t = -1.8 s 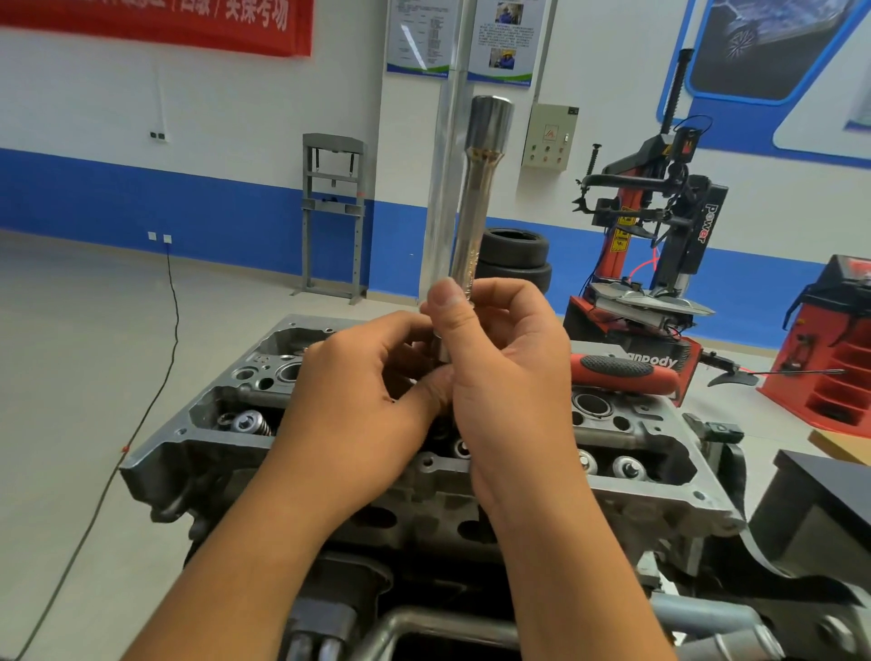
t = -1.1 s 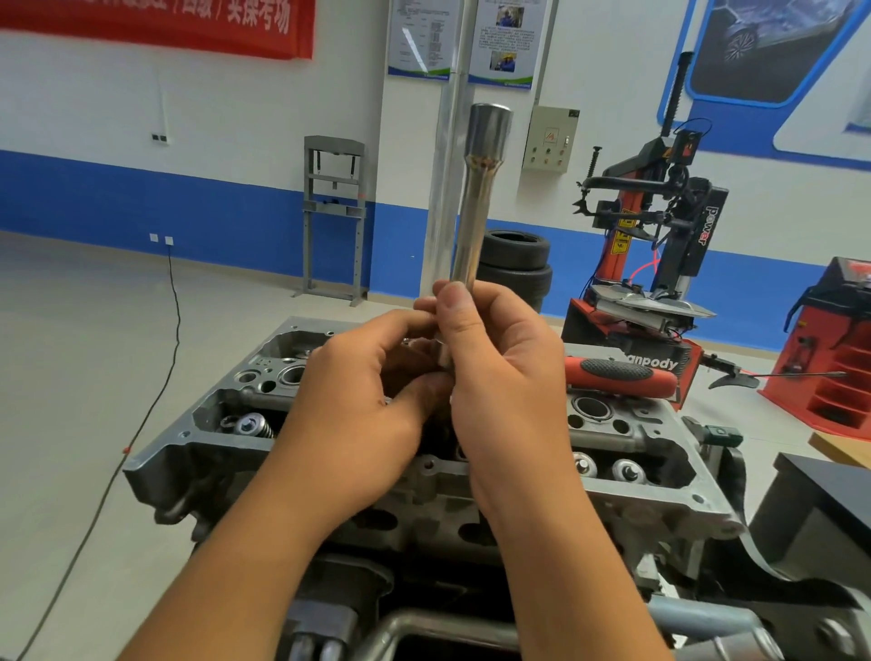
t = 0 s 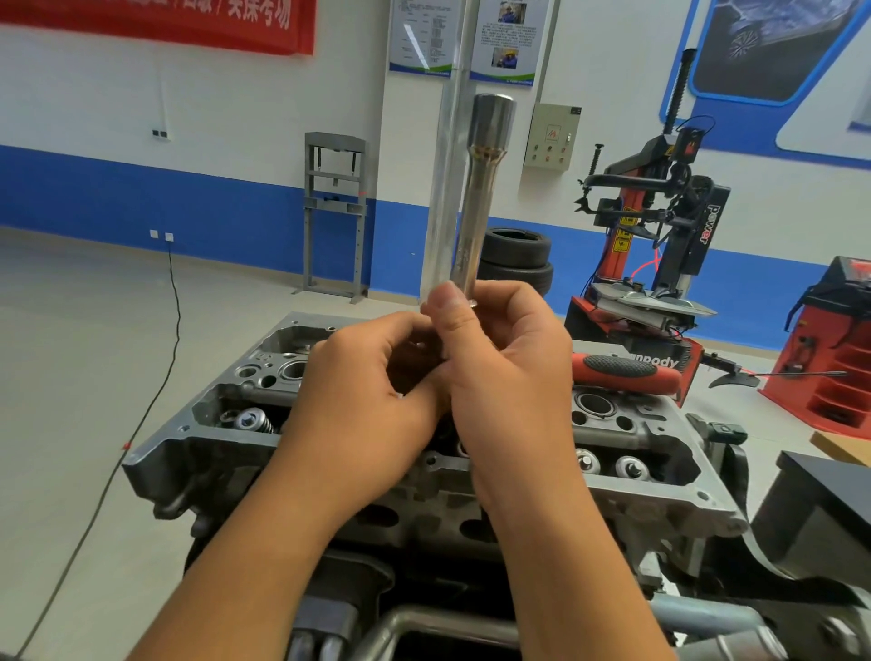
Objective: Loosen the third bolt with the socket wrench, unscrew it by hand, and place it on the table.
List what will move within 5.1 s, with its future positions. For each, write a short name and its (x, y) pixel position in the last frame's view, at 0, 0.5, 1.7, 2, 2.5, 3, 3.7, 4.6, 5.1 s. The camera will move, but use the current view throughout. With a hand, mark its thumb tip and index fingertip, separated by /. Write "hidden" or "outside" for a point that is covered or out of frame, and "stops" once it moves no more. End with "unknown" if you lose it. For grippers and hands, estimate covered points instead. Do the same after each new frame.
left hand: (454, 365)/(469, 330) (451, 359)/(467, 328) (458, 371)/(441, 342) (448, 370)/(461, 325) (457, 375)/(467, 334) (451, 365)/(457, 328) (458, 358)/(473, 308) (454, 368)/(467, 323) (461, 365)/(478, 328)
right hand: (436, 289)/(442, 296) (442, 284)/(427, 299) (436, 286)/(442, 296) (453, 283)/(431, 303) (447, 280)/(432, 301) (460, 281)/(431, 296) (448, 287)/(441, 290) (441, 288)/(454, 292) (438, 284)/(446, 298)

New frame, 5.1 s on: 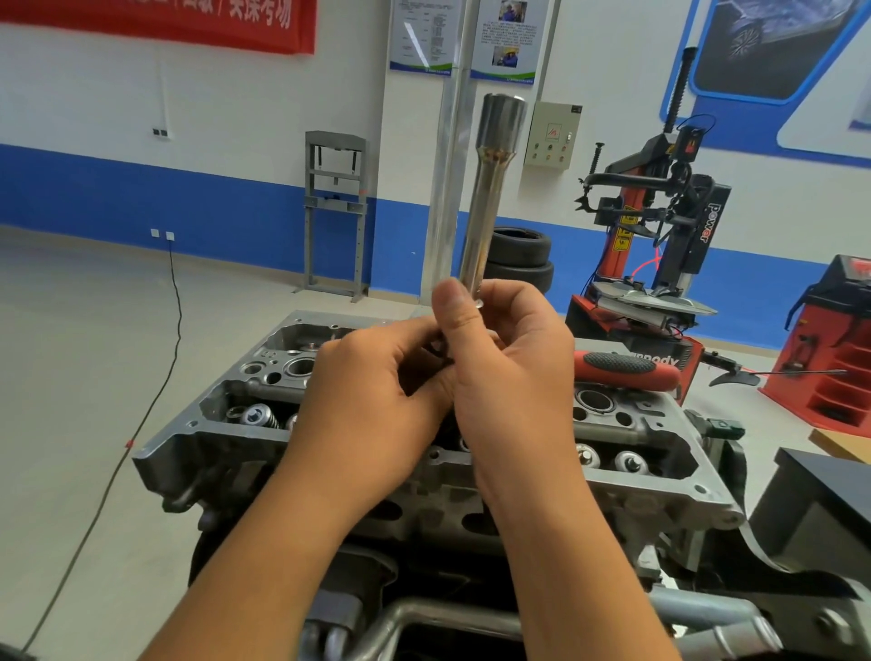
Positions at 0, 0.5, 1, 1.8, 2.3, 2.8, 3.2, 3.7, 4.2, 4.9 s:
left hand: (463, 361)/(480, 325) (463, 358)/(481, 319) (459, 362)/(476, 317) (457, 365)/(477, 322) (458, 358)/(457, 332) (461, 366)/(473, 323) (464, 371)/(466, 319) (460, 368)/(471, 315) (462, 365)/(467, 316) (459, 349)/(482, 328)

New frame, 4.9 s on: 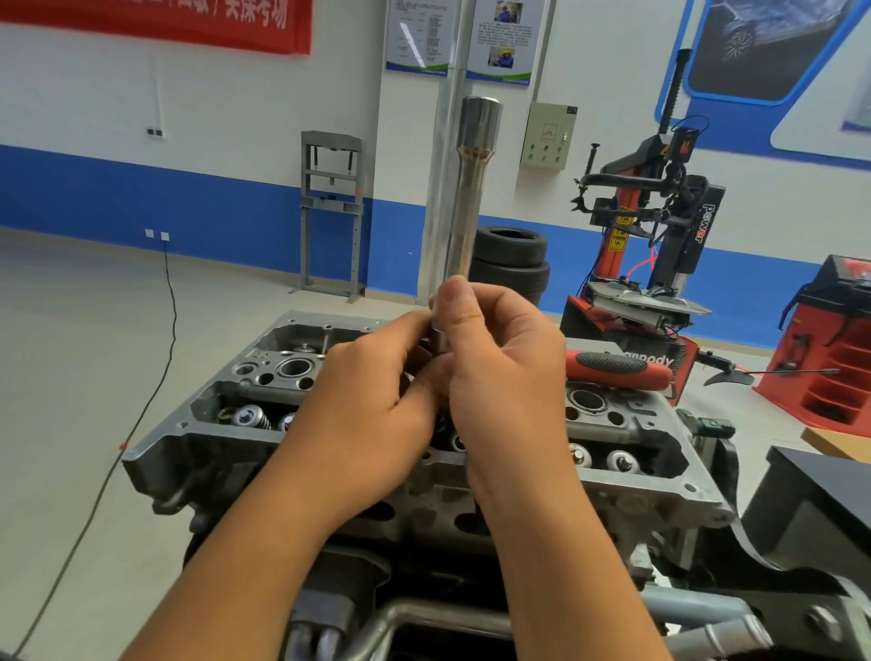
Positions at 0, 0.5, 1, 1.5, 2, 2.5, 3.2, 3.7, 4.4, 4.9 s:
chrome socket extension bar with bit: (460, 252) (459, 252) (457, 251) (455, 250) (443, 251) (459, 252) (451, 252) (436, 250) (473, 253) (447, 249)
left hand: (450, 349)/(474, 328) (445, 351)/(464, 341) (446, 353)/(469, 338) (439, 364)/(462, 328) (438, 374)/(463, 339) (440, 391)/(462, 341) (453, 367)/(455, 319) (452, 358)/(444, 315) (448, 372)/(477, 317) (451, 381)/(469, 324)
right hand: (447, 280)/(432, 301) (450, 279)/(431, 304) (448, 281)/(431, 295) (444, 281)/(425, 301) (452, 280)/(433, 300) (440, 282)/(424, 303) (428, 282)/(437, 294) (426, 283)/(438, 298) (429, 281)/(433, 301) (421, 290)/(434, 295)

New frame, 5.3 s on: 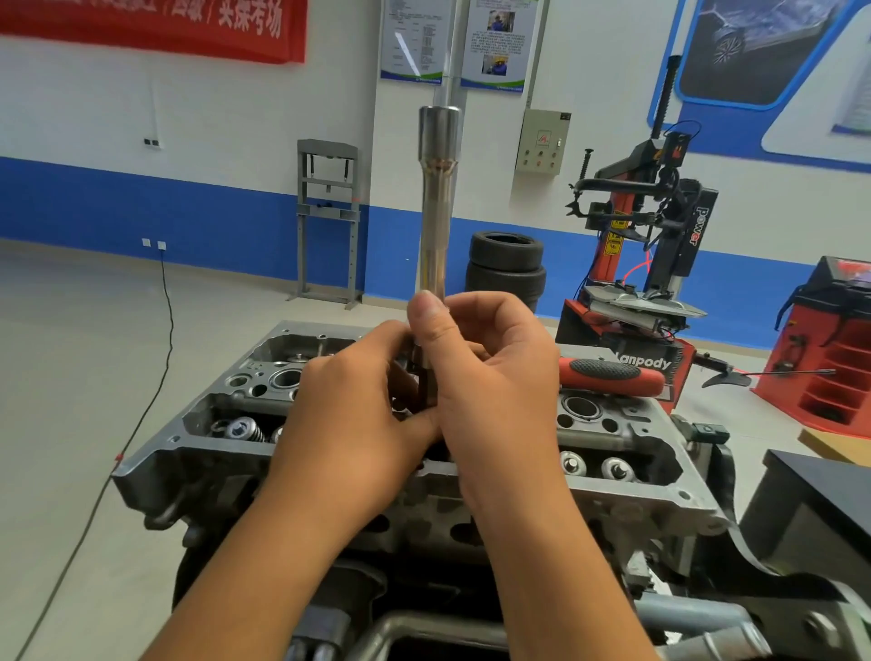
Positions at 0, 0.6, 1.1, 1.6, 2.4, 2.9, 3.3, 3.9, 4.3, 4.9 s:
chrome socket extension bar with bit: (433, 260) (446, 262) (447, 262) (435, 261) (463, 263) (434, 262) (423, 259) (454, 262) (464, 262) (446, 262)
left hand: (450, 399)/(448, 333) (443, 386)/(447, 340) (441, 387)/(450, 347) (443, 377)/(459, 345) (436, 375)/(468, 356) (444, 377)/(448, 352) (433, 380)/(443, 350) (443, 384)/(454, 351) (432, 376)/(461, 351) (438, 370)/(453, 344)
right hand: (414, 295)/(428, 306) (413, 294)/(433, 303) (421, 294)/(417, 310) (419, 298)/(422, 307) (421, 290)/(423, 313) (419, 298)/(425, 306) (415, 292)/(407, 309) (413, 294)/(423, 311) (416, 289)/(415, 317) (425, 293)/(417, 307)

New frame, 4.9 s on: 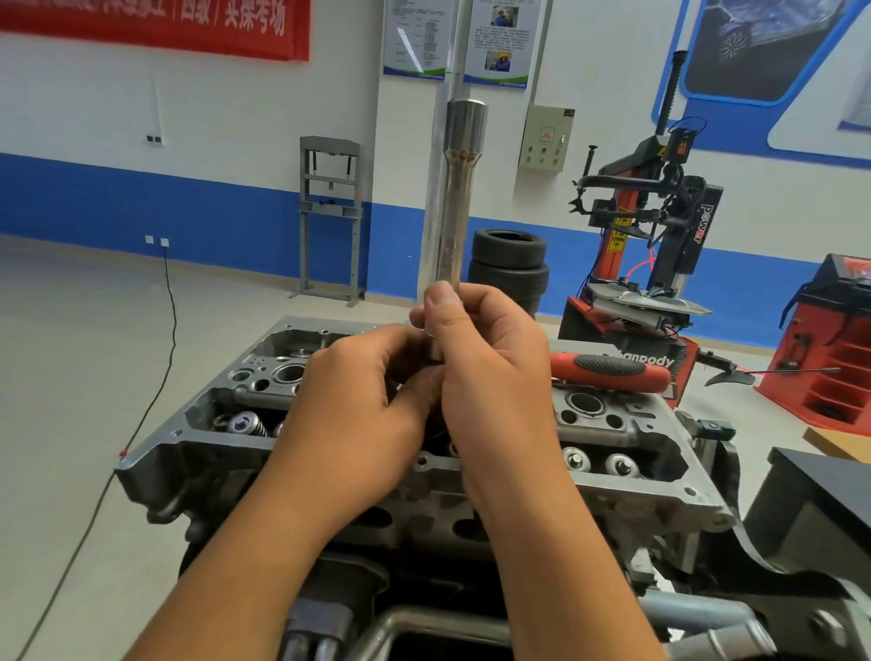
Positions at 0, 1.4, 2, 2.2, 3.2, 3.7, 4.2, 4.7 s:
left hand: (442, 365)/(457, 339) (440, 339)/(458, 328) (440, 332)/(460, 324) (437, 334)/(453, 320) (442, 335)/(447, 326) (445, 337)/(447, 327) (444, 344)/(444, 328) (445, 357)/(446, 332)

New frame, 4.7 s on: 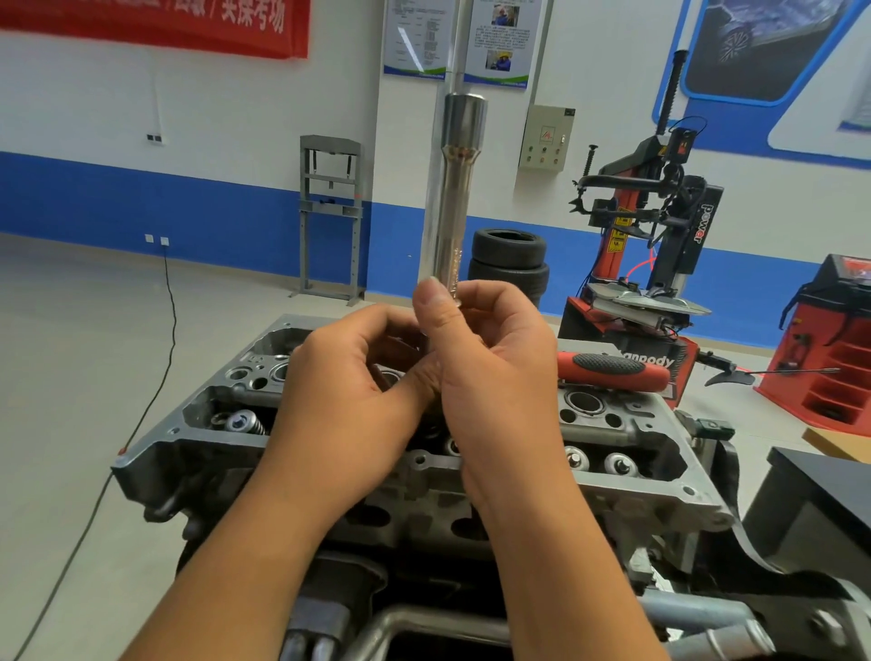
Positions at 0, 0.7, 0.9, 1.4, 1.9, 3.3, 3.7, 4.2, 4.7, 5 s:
left hand: (444, 355)/(445, 331) (432, 332)/(464, 326) (444, 340)/(444, 328) (440, 342)/(445, 329) (441, 337)/(454, 321) (440, 345)/(459, 318) (443, 333)/(469, 322) (438, 319)/(467, 312) (438, 334)/(469, 313) (449, 342)/(463, 315)
right hand: (421, 284)/(428, 297) (437, 283)/(423, 302) (430, 282)/(423, 297) (425, 280)/(435, 295) (419, 284)/(437, 290) (449, 277)/(418, 305) (439, 280)/(428, 300) (443, 280)/(422, 300) (448, 275)/(421, 302) (441, 277)/(427, 301)

